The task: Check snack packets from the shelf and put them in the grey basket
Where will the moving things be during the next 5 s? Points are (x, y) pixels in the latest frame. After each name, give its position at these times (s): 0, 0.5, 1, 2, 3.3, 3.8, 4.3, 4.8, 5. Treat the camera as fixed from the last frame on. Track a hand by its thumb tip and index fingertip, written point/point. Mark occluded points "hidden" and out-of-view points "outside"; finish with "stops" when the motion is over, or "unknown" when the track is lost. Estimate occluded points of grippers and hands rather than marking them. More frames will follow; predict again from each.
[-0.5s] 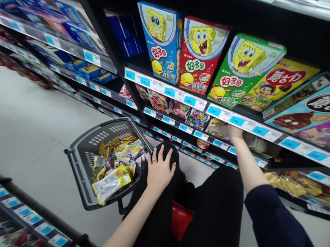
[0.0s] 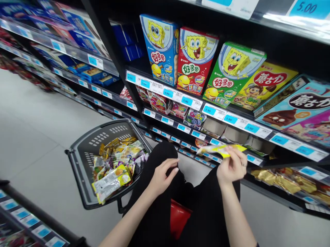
yellow and silver snack packet: (221, 150) (201, 187) (195, 185) (195, 183) (197, 191) (197, 189) (198, 191) (192, 188) (192, 188)
left hand: (176, 167)/(181, 158) (184, 184)/(188, 169) (188, 187)/(189, 174) (190, 181)/(193, 179) (189, 185)/(186, 166) (189, 178)/(185, 182) (187, 194)/(191, 183) (181, 183)/(187, 173) (183, 182)/(188, 172)
right hand: (227, 152)/(224, 148) (220, 192)/(213, 193) (205, 189)/(207, 175) (204, 181)/(204, 184) (209, 187)/(213, 186) (210, 185)/(212, 187) (209, 186)/(212, 183) (210, 192)/(206, 182) (209, 189)/(207, 182)

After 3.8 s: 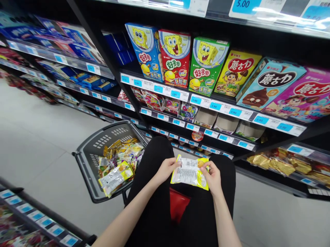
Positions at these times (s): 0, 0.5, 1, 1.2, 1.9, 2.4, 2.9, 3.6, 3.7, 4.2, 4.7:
yellow and silver snack packet: (190, 172) (190, 173) (185, 170) (185, 170) (190, 167) (192, 164) (192, 162) stops
left hand: (182, 163)/(179, 168) (179, 174)/(184, 167) (174, 166)/(180, 158) (175, 165)/(181, 158) (180, 162)/(176, 165) (179, 162)/(178, 167) (176, 159)/(178, 160) (179, 162)/(174, 158) stops
right hand: (201, 167)/(203, 169) (200, 168)/(203, 166) (200, 172)/(198, 165) (200, 170)/(199, 165) (202, 164)/(202, 162) (205, 163)/(206, 166) (210, 166)/(205, 164) (204, 162)/(208, 158) stops

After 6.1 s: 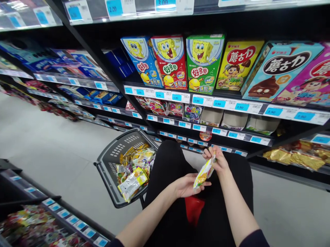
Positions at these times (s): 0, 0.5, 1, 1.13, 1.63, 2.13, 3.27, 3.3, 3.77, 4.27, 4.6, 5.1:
yellow and silver snack packet: (205, 172) (204, 162) (204, 163) (204, 164) (203, 163) (203, 162) hidden hidden (134, 165) stops
yellow and silver snack packet: hidden hidden hidden hidden hidden hidden hidden hidden hidden hidden (208, 136) (215, 184)
left hand: (200, 180)/(207, 176) (198, 170)/(194, 167) (202, 174)/(198, 170) (202, 175)/(199, 170) (201, 174)/(199, 168) (200, 169)/(197, 165) unknown
right hand: (216, 154)/(213, 151) (213, 149)/(206, 144) (206, 152)/(205, 152) (206, 152)/(206, 152) (207, 150)/(205, 150) (209, 146)/(209, 151) (204, 162)/(206, 165) (203, 162)/(205, 165) (212, 113)/(214, 111) unknown

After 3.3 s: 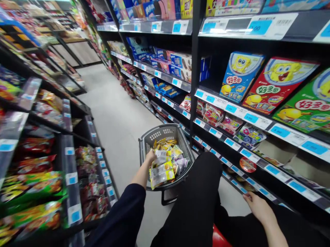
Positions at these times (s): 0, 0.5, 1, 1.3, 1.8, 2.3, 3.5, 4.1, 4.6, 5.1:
yellow and silver snack packet: hidden hidden hidden (280, 174) (286, 244) outside outside outside outside outside
right hand: (242, 193)/(242, 197) (282, 146)/(283, 145) unknown

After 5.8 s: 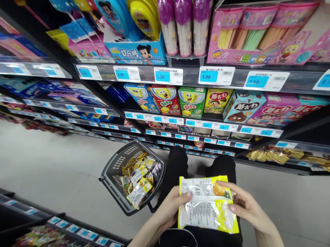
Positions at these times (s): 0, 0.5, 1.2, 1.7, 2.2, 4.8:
yellow and silver snack packet: (207, 204) (208, 201) (212, 212) (192, 202) (171, 197) (140, 192)
left hand: (194, 196)/(201, 192) (194, 188)/(201, 194) (189, 188)/(204, 190) (177, 201)/(177, 199) (154, 204)/(155, 201) (200, 173)/(201, 171)
right hand: (232, 206)/(218, 186) (225, 195)/(222, 189) (235, 218)/(227, 222) (206, 202)/(198, 206) (180, 192)/(185, 182) unknown

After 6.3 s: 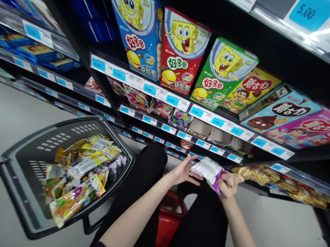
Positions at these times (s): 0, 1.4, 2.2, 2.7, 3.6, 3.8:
purple and silver snack packet: (210, 173) (205, 181) (202, 179) (202, 183) (204, 183) (206, 183)
left hand: (193, 158)/(200, 159) (198, 178)/(198, 172) (196, 171)/(192, 175) (196, 172)/(192, 176) (200, 174)/(198, 169) (200, 175)/(199, 173)
right hand: (220, 175)/(218, 180) (215, 183)/(213, 183) (215, 179)/(213, 185) (210, 184)/(210, 185) (215, 183)/(221, 171) (216, 182)/(218, 174)

